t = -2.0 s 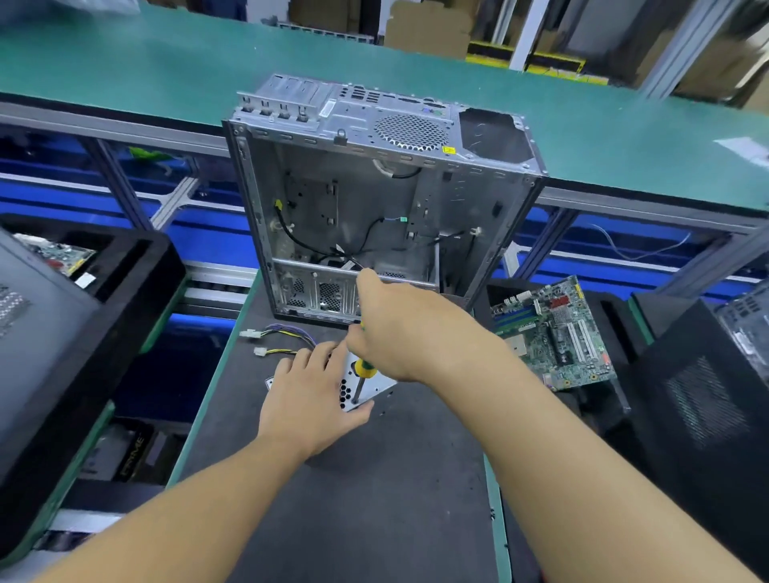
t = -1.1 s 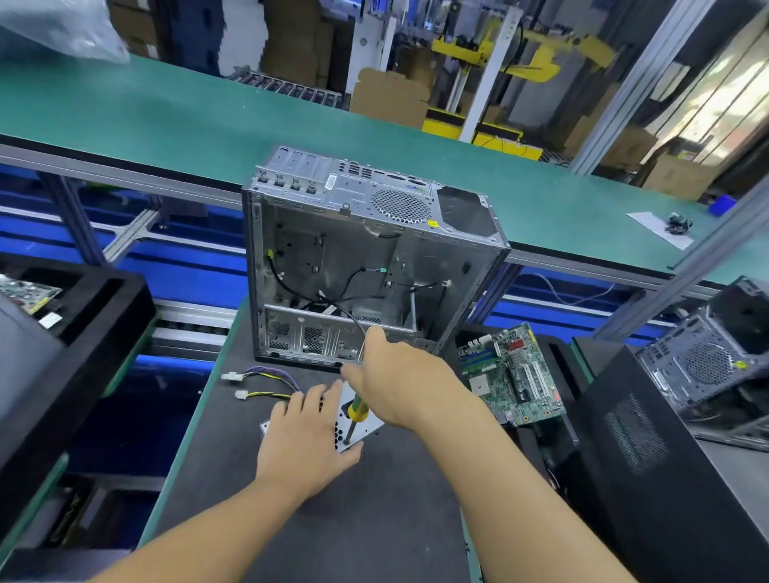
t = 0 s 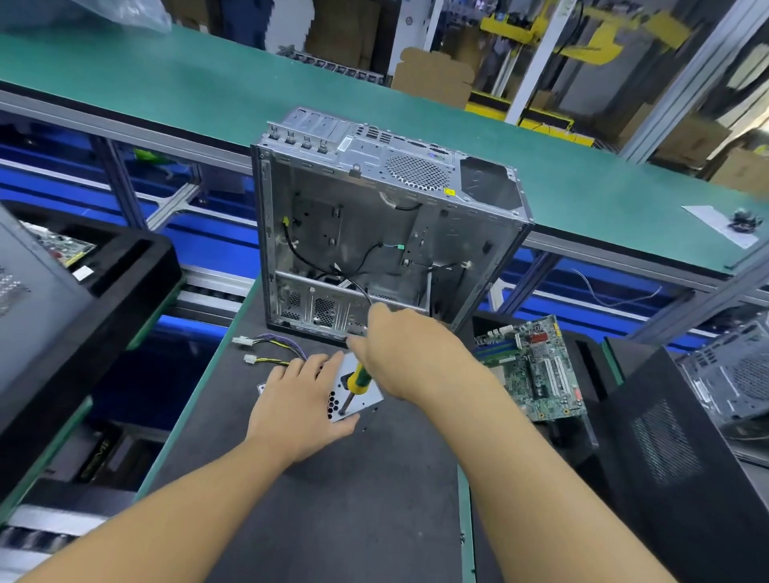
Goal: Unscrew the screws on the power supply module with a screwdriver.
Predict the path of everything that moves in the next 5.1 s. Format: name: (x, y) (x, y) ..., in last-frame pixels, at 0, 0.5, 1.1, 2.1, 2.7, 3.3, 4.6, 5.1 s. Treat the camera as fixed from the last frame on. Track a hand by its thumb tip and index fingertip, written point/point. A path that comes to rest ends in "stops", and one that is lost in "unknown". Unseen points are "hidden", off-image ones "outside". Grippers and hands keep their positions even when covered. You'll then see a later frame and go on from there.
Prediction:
left hand: (356, 410)/(335, 359) (356, 413)/(334, 367) (356, 412)/(334, 359) (356, 412)/(335, 360) (356, 411)/(334, 360) (355, 415)/(333, 369) (355, 412)/(333, 366) (354, 413)/(332, 377)
right hand: (372, 353)/(378, 352) (366, 350)/(358, 333) (367, 346)/(374, 349) (358, 339)/(367, 334) (347, 330)/(364, 335) (351, 348)/(344, 345) (342, 324)/(365, 330) (343, 350)/(343, 346)

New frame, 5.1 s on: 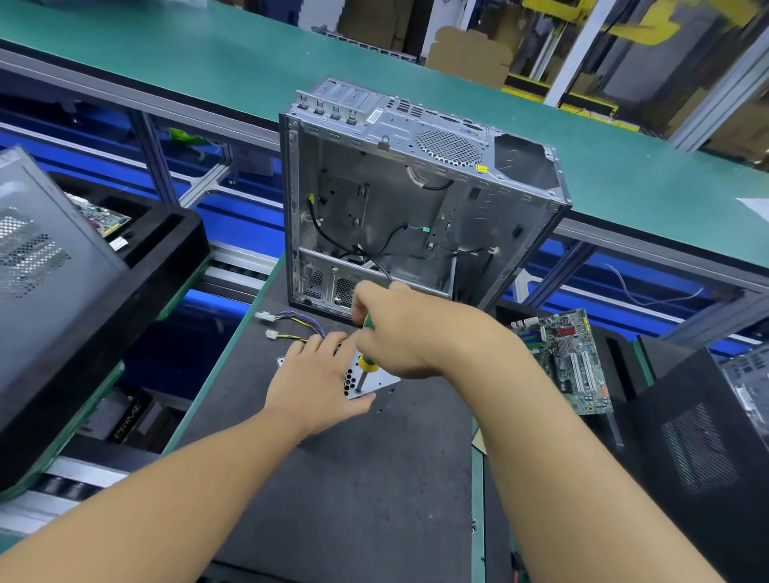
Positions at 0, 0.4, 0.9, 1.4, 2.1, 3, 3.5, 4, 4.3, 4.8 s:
left hand: (371, 393)/(350, 356) (372, 394)/(349, 351) (371, 393)/(349, 353) (371, 393)/(350, 344) (371, 392)/(351, 342) (367, 395)/(346, 382) (354, 397)/(346, 384) (354, 393)/(346, 387) stops
right hand: (363, 325)/(363, 323) (372, 320)/(378, 314) (362, 329)/(362, 317) (375, 327)/(384, 318) (364, 306)/(379, 308) (349, 321)/(385, 305) (351, 299)/(379, 298) (360, 303)/(380, 303) (364, 320)/(376, 301) (354, 300)/(378, 299)

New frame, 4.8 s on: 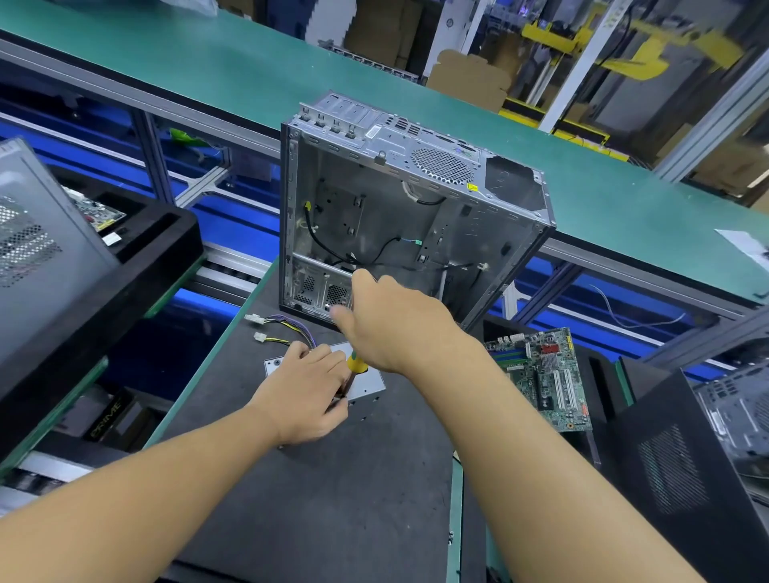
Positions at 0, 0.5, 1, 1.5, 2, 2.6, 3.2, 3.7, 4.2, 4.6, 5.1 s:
green and yellow screwdriver: (357, 364) (356, 364) (354, 361) (355, 362) (446, 361) (604, 483) (403, 361) (351, 368) (331, 383) (325, 390) (325, 392)
grey power supply unit with honeycomb vent: (330, 379) (330, 379) (329, 379) (330, 378) (322, 390) (322, 390) (328, 389) (311, 386) (299, 385) (302, 386) (301, 392)
left hand: (343, 399)/(330, 395) (346, 396)/(331, 395) (343, 397)/(330, 392) (345, 395)/(333, 394) (393, 413)/(394, 411) (521, 462)/(529, 473) (322, 424)/(370, 367) (323, 431)/(349, 349) (319, 423)/(320, 423) (316, 427)/(346, 413) (324, 372)/(355, 382)
right hand: (343, 306)/(367, 306) (341, 307)/(359, 310) (343, 304)/(357, 308) (349, 308)/(363, 307) (460, 307)/(470, 307) (632, 439)/(639, 436) (418, 304)/(429, 307) (363, 315)/(370, 320) (345, 333)/(351, 337) (348, 354)/(348, 365) (340, 347)/(358, 350)

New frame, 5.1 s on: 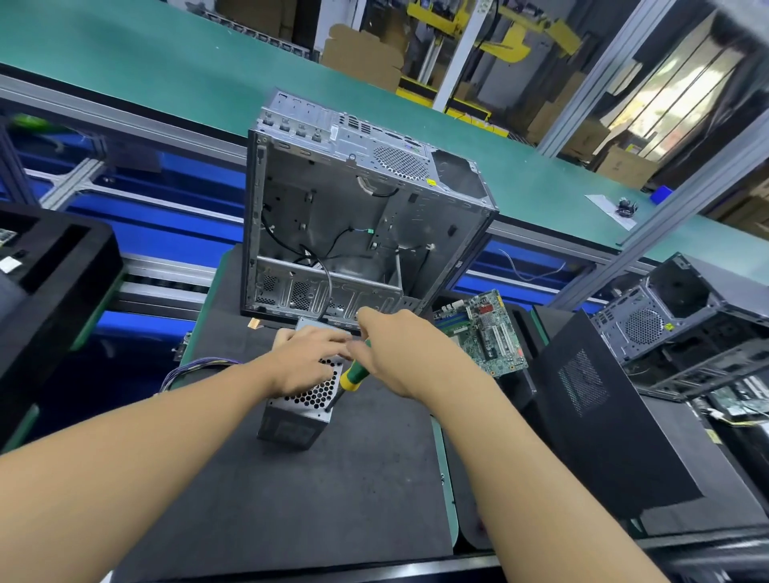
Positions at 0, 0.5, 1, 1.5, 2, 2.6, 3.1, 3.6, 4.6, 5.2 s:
left hand: (321, 365)/(354, 368) (329, 363)/(343, 329) (333, 359)/(340, 338) (328, 362)/(342, 336) (331, 359)/(345, 330) (336, 357)/(345, 333) (336, 357)/(345, 329) (332, 360)/(343, 335) (329, 361)/(342, 335) (323, 360)/(341, 345)
right hand: (354, 338)/(372, 338) (354, 339)/(360, 354) (359, 336)/(352, 340) (345, 333)/(352, 343) (354, 344)/(358, 340) (357, 337)/(358, 341) (362, 348)/(367, 352) (353, 356)/(350, 346) (348, 355)/(341, 332) (337, 343)/(346, 343)

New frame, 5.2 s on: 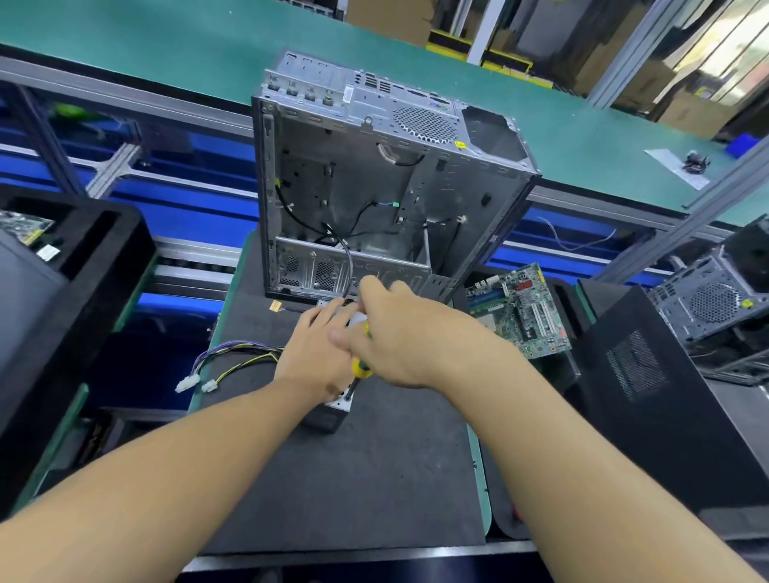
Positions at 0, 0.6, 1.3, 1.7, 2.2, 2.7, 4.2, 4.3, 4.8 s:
green and yellow screwdriver: (362, 367) (370, 367) (366, 369) (369, 373) (368, 377) (364, 377) hidden (360, 378) (409, 352)
left hand: (346, 346)/(365, 329) (343, 347)/(346, 356) (337, 397)/(347, 397) (341, 401)/(350, 392) (339, 404)/(348, 395) (337, 405)/(347, 397) (342, 406)/(348, 395) (344, 406)/(348, 394) (350, 380)/(356, 383)
right hand: (354, 333)/(363, 333) (349, 310)/(372, 310) (364, 337)/(360, 321) (372, 336)/(368, 317) (363, 343)/(357, 311) (359, 346)/(357, 324) (349, 345)/(353, 325) (341, 329)/(356, 317) (419, 303)/(411, 289)

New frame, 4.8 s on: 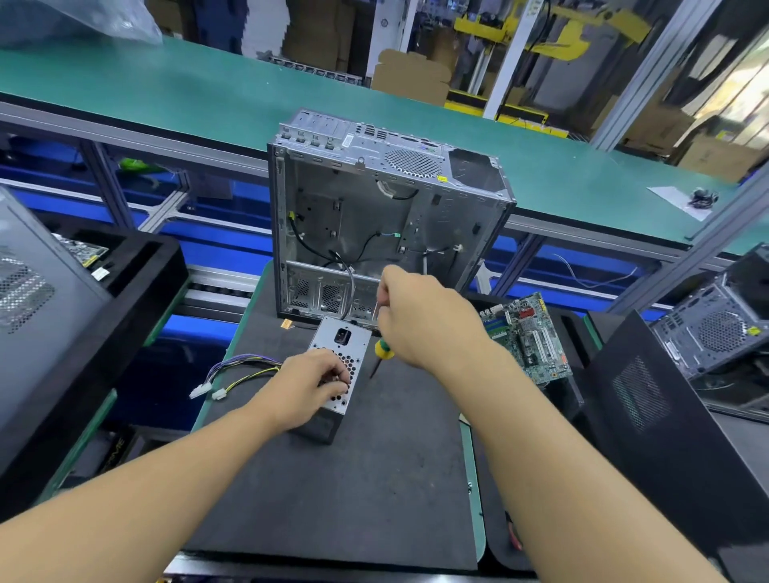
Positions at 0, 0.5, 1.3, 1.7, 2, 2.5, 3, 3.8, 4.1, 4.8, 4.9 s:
green and yellow screwdriver: (383, 349) (423, 354) (625, 425) (611, 413) (516, 369) (438, 345) (419, 342) (387, 371) (388, 365) stops
grey power supply unit with honeycomb vent: (329, 379) (333, 372) (333, 372) (333, 372) (333, 372) (326, 382) (327, 401) (323, 403) stops
left hand: (341, 385)/(345, 387) (362, 368)/(374, 362) (514, 435)/(521, 439) (508, 379)/(498, 376) (394, 370)/(402, 351) (294, 374)/(372, 362) (363, 420)/(342, 343) (365, 415)/(369, 413) (366, 410)/(368, 404) stops
right hand: (392, 305)/(387, 294) (434, 308)/(434, 301) (649, 387)/(644, 379) (634, 370)/(635, 366) (528, 323)/(530, 321) (443, 300)/(443, 300) (424, 293)/(427, 298) (393, 316)/(397, 326) (395, 313)/(397, 323) (387, 313)/(393, 323) (384, 312)/(391, 320)

